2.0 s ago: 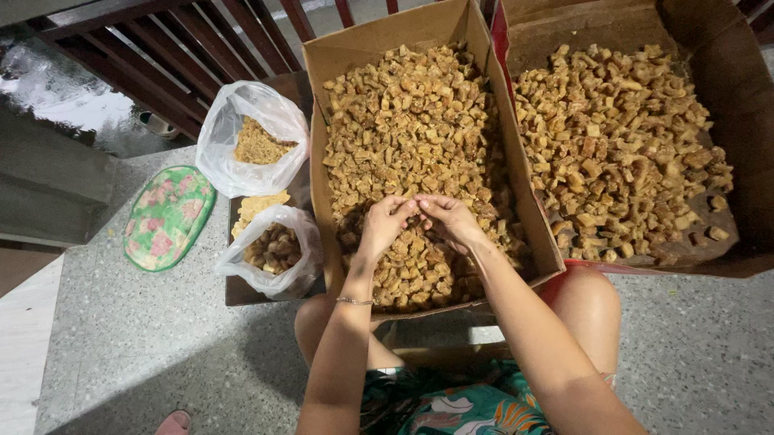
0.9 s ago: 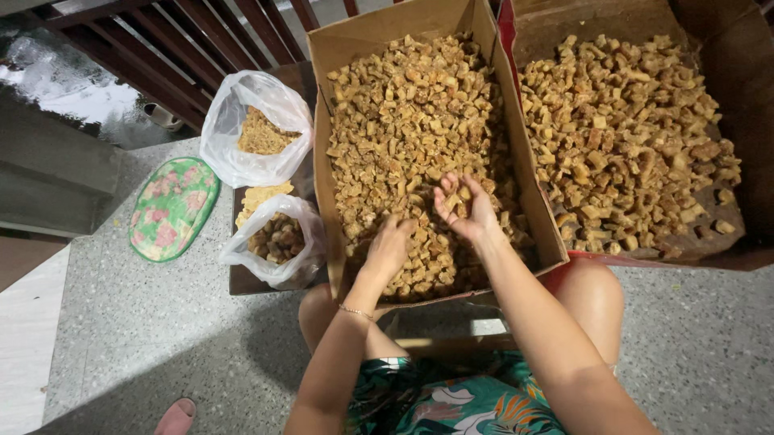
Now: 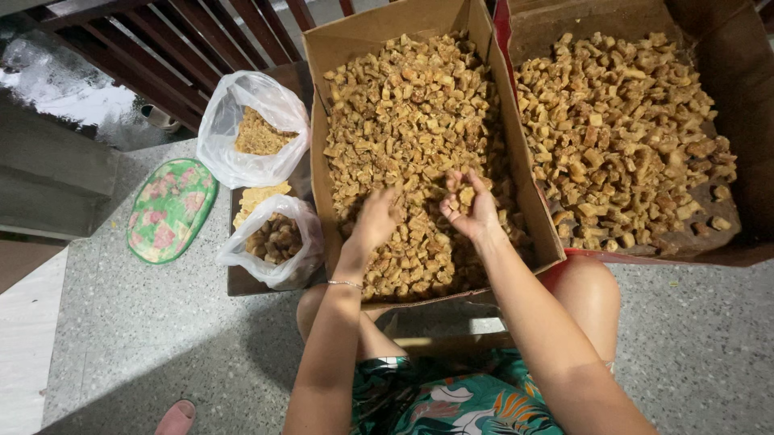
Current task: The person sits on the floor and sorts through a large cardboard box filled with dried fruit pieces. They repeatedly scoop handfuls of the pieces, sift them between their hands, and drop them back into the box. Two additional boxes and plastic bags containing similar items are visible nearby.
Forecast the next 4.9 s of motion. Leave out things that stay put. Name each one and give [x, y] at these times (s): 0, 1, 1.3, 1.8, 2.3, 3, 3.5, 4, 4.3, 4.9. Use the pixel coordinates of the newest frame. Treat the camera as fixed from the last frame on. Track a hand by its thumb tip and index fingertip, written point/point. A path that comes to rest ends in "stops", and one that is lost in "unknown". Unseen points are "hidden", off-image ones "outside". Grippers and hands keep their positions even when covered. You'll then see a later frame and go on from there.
left hand: [395, 210]/[396, 185] [433, 193]/[450, 173] [453, 174]/[463, 174] [453, 191]/[460, 172] [448, 233]/[433, 204] [449, 180]/[459, 169] [455, 150]/[465, 131] [413, 141]/[434, 135] [440, 151]/[452, 143] [444, 171]/[449, 158]
right hand: [470, 168]/[451, 169] [493, 166]/[456, 160] [488, 162]/[449, 161] [483, 164]/[451, 162] [493, 167]/[463, 154] [489, 169]/[455, 155] [488, 168]/[452, 159] [489, 168]/[455, 154] stops

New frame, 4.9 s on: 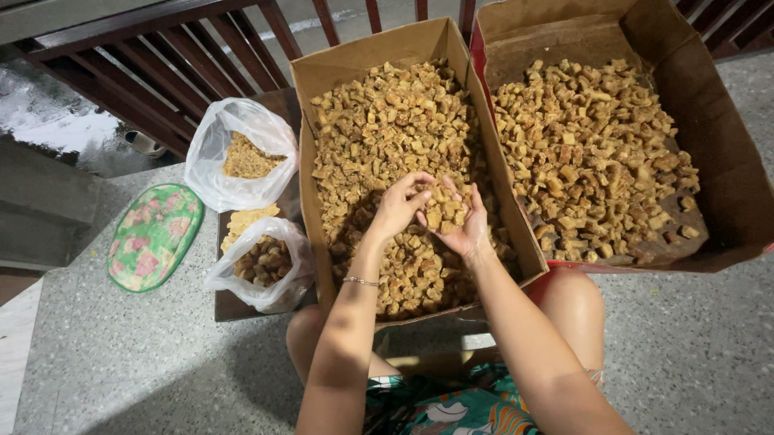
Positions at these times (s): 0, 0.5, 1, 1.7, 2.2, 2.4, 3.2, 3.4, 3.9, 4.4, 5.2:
handful of golden dried pieces: [446, 207] [485, 183] hidden hidden hidden hidden hidden hidden hidden hidden hidden
left hand: [430, 191]/[434, 178] [411, 207]/[409, 191] [467, 264]/[454, 217] [425, 191]/[436, 185] [438, 174]/[438, 160] [400, 186]/[394, 174] [411, 283]/[408, 252] [406, 244]/[409, 221] [410, 213]/[448, 179] [402, 199]/[421, 160] [439, 233]/[436, 210]
right hand: [475, 184]/[442, 174] [497, 152]/[490, 156] [605, 112]/[616, 115] [461, 180]/[430, 178] [466, 179]/[430, 177] [467, 177]/[434, 169] [467, 186]/[440, 178] [465, 184]/[437, 176] [457, 186]/[426, 184] [456, 184]/[429, 178] [648, 136]/[638, 133]

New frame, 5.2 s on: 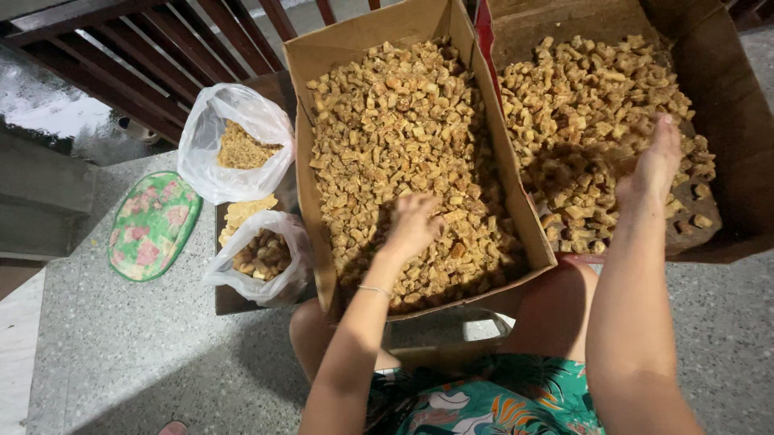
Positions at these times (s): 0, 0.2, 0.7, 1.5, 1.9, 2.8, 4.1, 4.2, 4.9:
left hand: [444, 223]/[441, 199] [488, 253]/[489, 217] [423, 261]/[413, 235] [411, 176]/[411, 174] [407, 176]/[412, 170] [382, 204]/[388, 179] [383, 238]/[358, 212] [380, 240]/[360, 217] [406, 191]/[411, 185]
right hand: [666, 119]/[655, 116] [642, 119]/[655, 114] [452, 164]/[444, 166] [434, 183]/[405, 182] [433, 184]/[408, 182] [442, 182]/[412, 170] [425, 173]/[424, 180] [414, 191]/[407, 193] [443, 182]/[410, 182]

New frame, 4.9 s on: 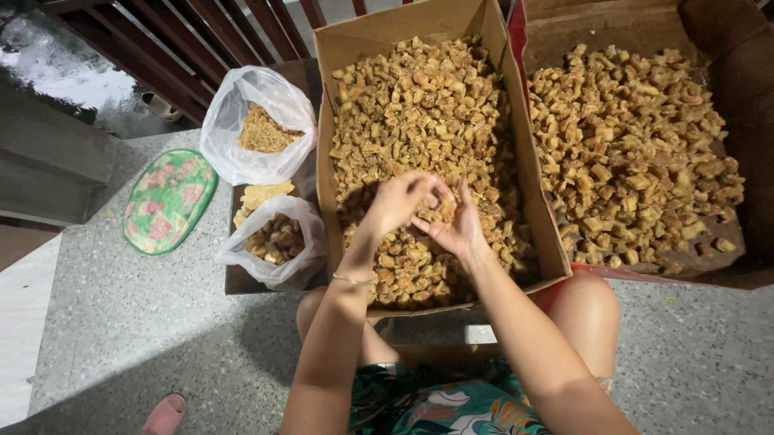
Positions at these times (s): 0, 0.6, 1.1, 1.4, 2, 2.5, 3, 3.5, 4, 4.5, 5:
handful of golden dried pieces: [438, 210] [439, 211] [438, 217] [439, 209] [442, 211] [445, 209] [450, 210] [524, 178] hidden hidden hidden
left hand: [429, 185]/[434, 180] [432, 171]/[444, 153] [446, 162]/[446, 144] [399, 184]/[396, 172] [399, 265]/[400, 251] [436, 210]/[457, 189] [458, 186]/[445, 184] [411, 215]/[403, 201] [462, 290]/[453, 231] [444, 289]/[439, 245] [437, 192]/[435, 185]
right hand: [466, 179]/[432, 177] [468, 176]/[427, 174] [460, 178]/[423, 185] [460, 177]/[433, 176] [448, 189]/[436, 174] [481, 174]/[432, 176] [473, 178]/[436, 174] [540, 148]/[520, 154] [659, 122]/[675, 123] [461, 170]/[454, 174] [469, 175]/[442, 174]

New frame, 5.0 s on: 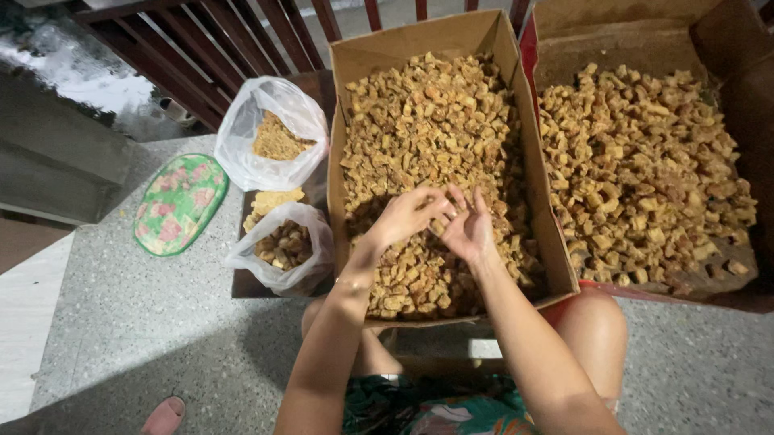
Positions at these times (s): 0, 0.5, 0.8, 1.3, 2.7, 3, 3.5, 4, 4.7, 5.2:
left hand: [443, 204]/[442, 196] [454, 179]/[457, 170] [446, 177]/[446, 174] [417, 184]/[418, 173] [443, 193]/[440, 189] [453, 193]/[454, 195] [465, 190]/[464, 176] [461, 180]/[462, 164] [427, 165]/[438, 165] [454, 188]/[454, 183]

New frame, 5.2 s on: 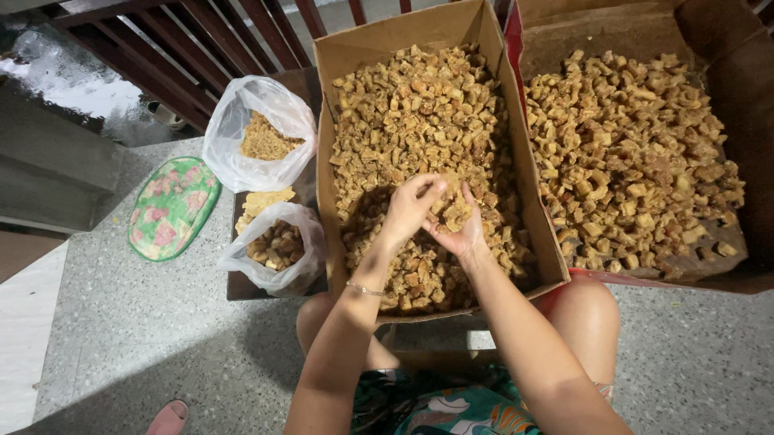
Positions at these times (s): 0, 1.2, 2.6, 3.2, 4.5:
left hand: [443, 185]/[442, 179] [422, 181]/[415, 168] [395, 268]/[402, 248] [435, 181]/[441, 179] [394, 241]/[389, 229]
right hand: [465, 182]/[435, 179] [467, 187]/[439, 177] [463, 168]/[456, 165] [458, 181]/[425, 185] [476, 187]/[452, 173]

